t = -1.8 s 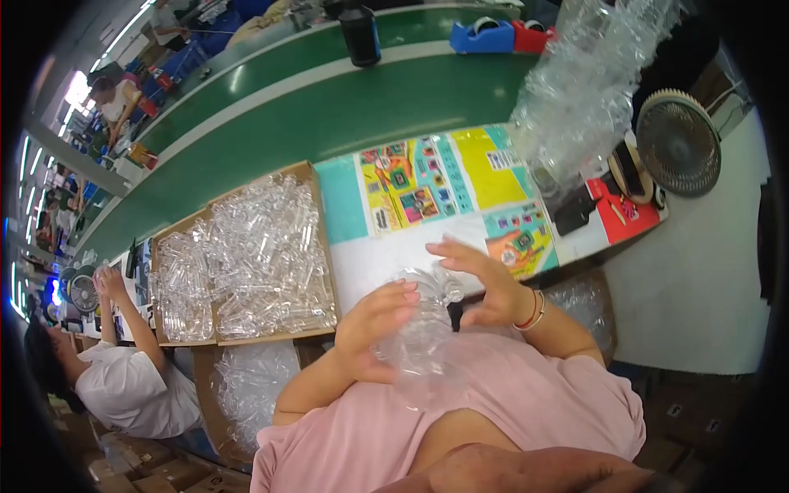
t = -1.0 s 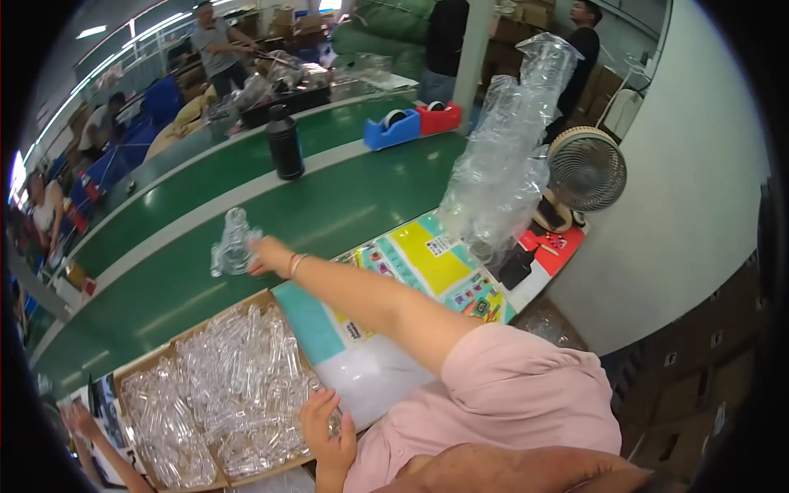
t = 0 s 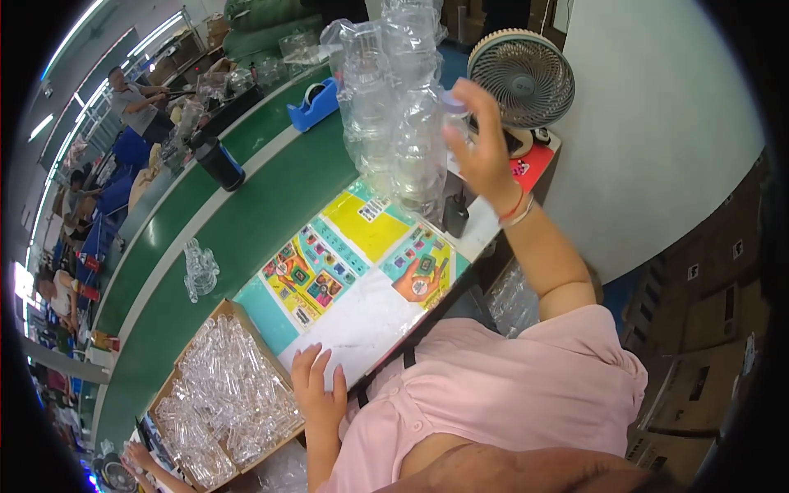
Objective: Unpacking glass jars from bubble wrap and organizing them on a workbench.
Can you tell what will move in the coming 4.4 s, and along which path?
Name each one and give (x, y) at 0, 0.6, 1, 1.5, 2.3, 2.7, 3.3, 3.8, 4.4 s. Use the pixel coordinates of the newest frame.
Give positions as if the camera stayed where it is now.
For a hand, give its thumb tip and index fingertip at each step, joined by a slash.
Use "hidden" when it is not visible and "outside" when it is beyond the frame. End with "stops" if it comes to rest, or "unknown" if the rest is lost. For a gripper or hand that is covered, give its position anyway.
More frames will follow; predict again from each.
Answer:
tall stack of wrapped clear jars: (365, 105) (365, 105) (365, 105) (365, 105) (365, 105) (365, 105) (377, 64) (380, 96) (371, 47)
plastic-wrapped clear jar: (419, 136) (406, 128) (390, 141) (406, 88) (474, 162) stops
plastic-wrapped clear jar: (419, 187) (412, 185) (397, 201) (383, 185) (392, 179) (357, 178) outside (363, 28) (339, 5)
left hand: (333, 369)/(325, 354) (371, 364)/(364, 343) (381, 318)/(355, 284) (405, 209)/(364, 184) (412, 215)/(378, 178) (394, 213)/(365, 182) (372, 56)/(347, 38) (355, 74)/(325, 64) (302, 157)/(270, 142)
right hand: (446, 130)/(458, 92) (398, 144)/(422, 85) (374, 161)/(393, 119) (403, 89)/(421, 40) (467, 173)/(487, 142) (495, 191)/(515, 165) (534, 207)/(546, 187) (582, 292)/(593, 283) (548, 248)/(560, 229)

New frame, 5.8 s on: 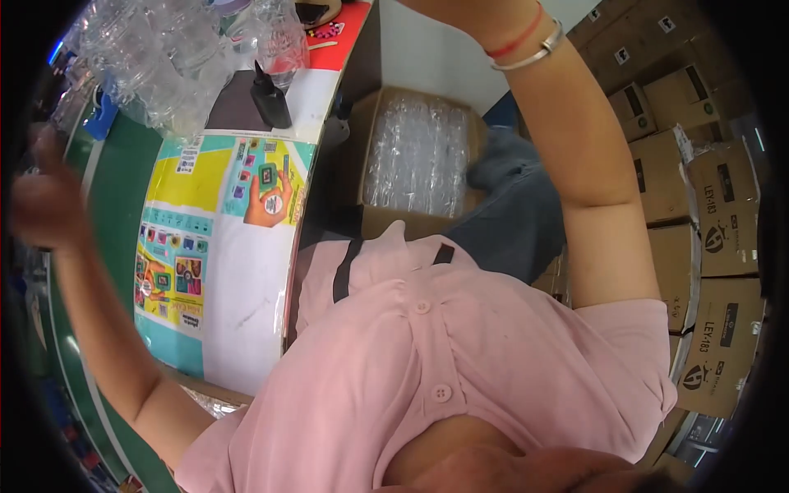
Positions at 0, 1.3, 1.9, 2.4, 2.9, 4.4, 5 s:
tall stack of wrapped clear jars: (138, 74) (138, 74) (138, 74) (138, 74) (58, 135) (248, 252) (222, 239)
tall stack of wrapped clear jars: (191, 43) (191, 43) (191, 43) outside (134, 114) (309, 228) (287, 218)
left hand: (207, 98)/(169, 59) (303, 270)/(288, 228) (307, 263)/(294, 223) (290, 226)/(262, 189) unknown

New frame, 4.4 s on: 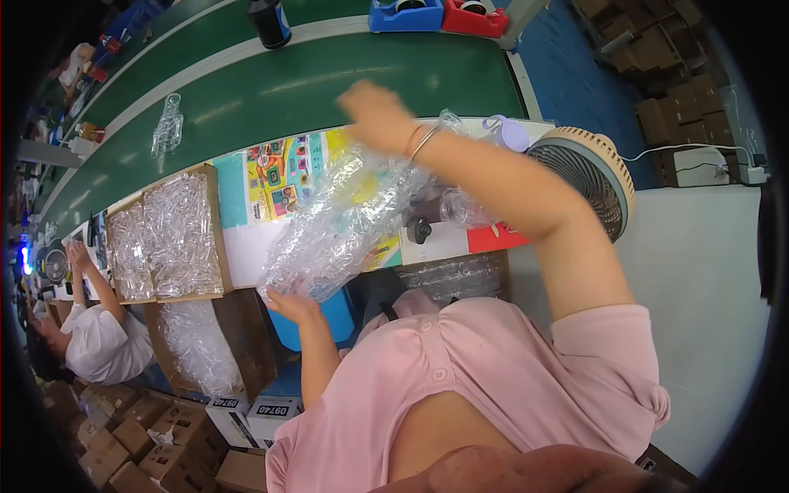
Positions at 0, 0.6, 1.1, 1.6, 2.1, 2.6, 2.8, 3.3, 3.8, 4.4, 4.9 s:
tall stack of wrapped clear jars: (327, 216) (327, 197) (309, 220) (423, 434) outside (310, 454) (255, 456) (212, 461) (201, 461) (222, 465) (225, 464)
tall stack of wrapped clear jars: (367, 230) (364, 217) (357, 224) (449, 404) (401, 475) (352, 433) (293, 440) (228, 444) (205, 439) (226, 441) (228, 439)
left hand: (266, 284)/(263, 281) (279, 295)/(276, 289) (266, 322)/(263, 305) (342, 455)/(332, 435) outside (308, 481)/(304, 470) (270, 485)/(270, 476) outside/(251, 491) (247, 486)/(252, 480) (271, 483)/(273, 475) (274, 483)/(277, 475)
right hand: (351, 139)/(352, 114) (387, 102)/(393, 111) (395, 87)/(405, 101) (576, 352)/(557, 346) (516, 464)/(488, 443) (342, 397)/(337, 377) (246, 397)/(256, 382) (148, 404)/(157, 389) (145, 429)/(154, 424) (176, 441)/(180, 435) (179, 440)/(183, 434)

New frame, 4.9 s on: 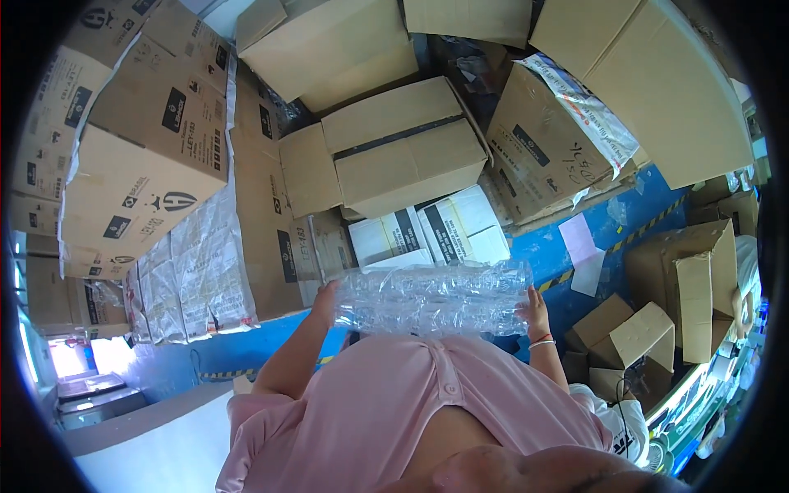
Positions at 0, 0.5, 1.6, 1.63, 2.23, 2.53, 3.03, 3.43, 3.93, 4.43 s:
tall stack of wrapped clear jars: (432, 283) (416, 255) (415, 146) (411, 141) (399, 124) (407, 128) (414, 121) (364, 73) (370, 115) (380, 125)
tall stack of wrapped clear jars: (432, 316) (418, 290) (419, 186) (415, 183) (411, 153) (410, 160) (419, 162) (462, 146) (418, 152) (434, 145)
left hand: (339, 282)/(343, 283) (309, 256)/(316, 254) (351, 147)/(344, 143) (350, 138)/(342, 133) (345, 139)/(344, 137) (344, 150)/(344, 132) (346, 145)/(350, 129) (391, 124)/(385, 110) (368, 159)/(370, 143) (375, 166)/(374, 146)
right hand: (532, 287)/(523, 290) (529, 251)/(519, 255) (498, 175)/(499, 179) (497, 173)/(498, 177) (473, 128)/(476, 133) (472, 141)/(474, 147) (471, 117)/(479, 119) (371, 111)/(367, 91) (327, 145)/(320, 135) (354, 134)/(353, 128)

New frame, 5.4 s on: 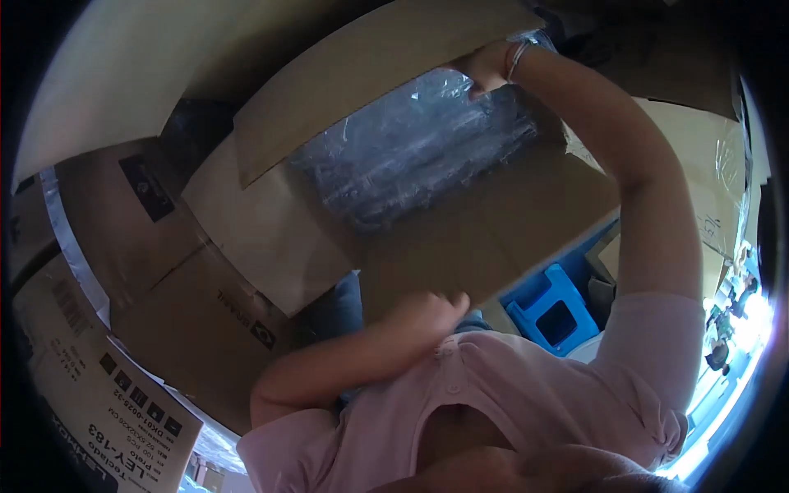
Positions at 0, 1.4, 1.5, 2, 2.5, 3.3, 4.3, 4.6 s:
tall stack of wrapped clear jars: (438, 173) (452, 173) (454, 171) (446, 171) stops
plain cardboard box with flaps: (407, 173) (426, 162) (426, 162) (426, 162) (407, 121) (416, 149) (392, 137) (409, 125)
left hand: (444, 316)/(443, 305) (382, 237)/(378, 200) (376, 238)/(376, 203) (374, 187)/(362, 156) (282, 83)/(270, 54) (337, 111)/(330, 88) (304, 142)/(302, 99) (349, 185)/(338, 136)
right hand: (469, 95)/(433, 65) (525, 157)/(508, 125) (520, 155)/(507, 128) (496, 115)/(493, 92) (395, 73)/(398, 41) (406, 88)/(406, 64) (496, 118)/(538, 114) (516, 142)/(540, 123)

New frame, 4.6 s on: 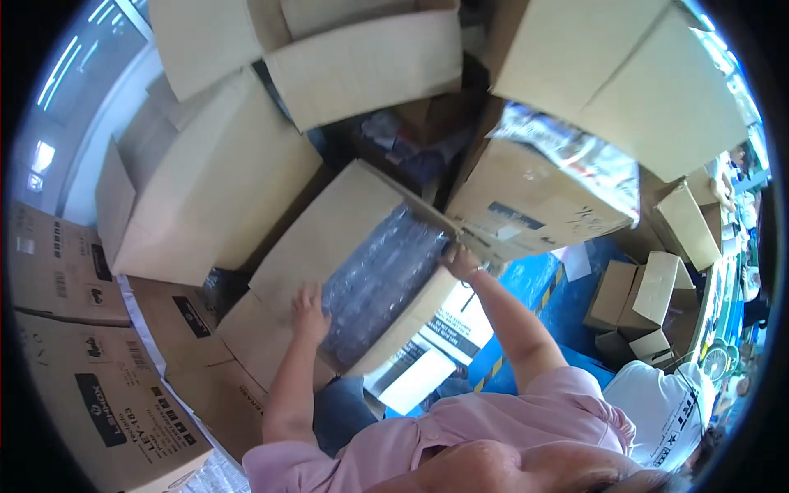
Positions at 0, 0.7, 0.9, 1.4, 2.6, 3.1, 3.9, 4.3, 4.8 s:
left hand: (329, 317)/(315, 285) (363, 411)/(344, 385) (356, 416)/(336, 393) (309, 490)/(272, 481) outside outside outside outside outside
right hand: (438, 260)/(458, 237) (620, 3)/outside (625, 6)/outside (514, 349)/(510, 343) (541, 387)/(537, 385) (520, 384)/(519, 380) (491, 409)/(491, 400) unknown

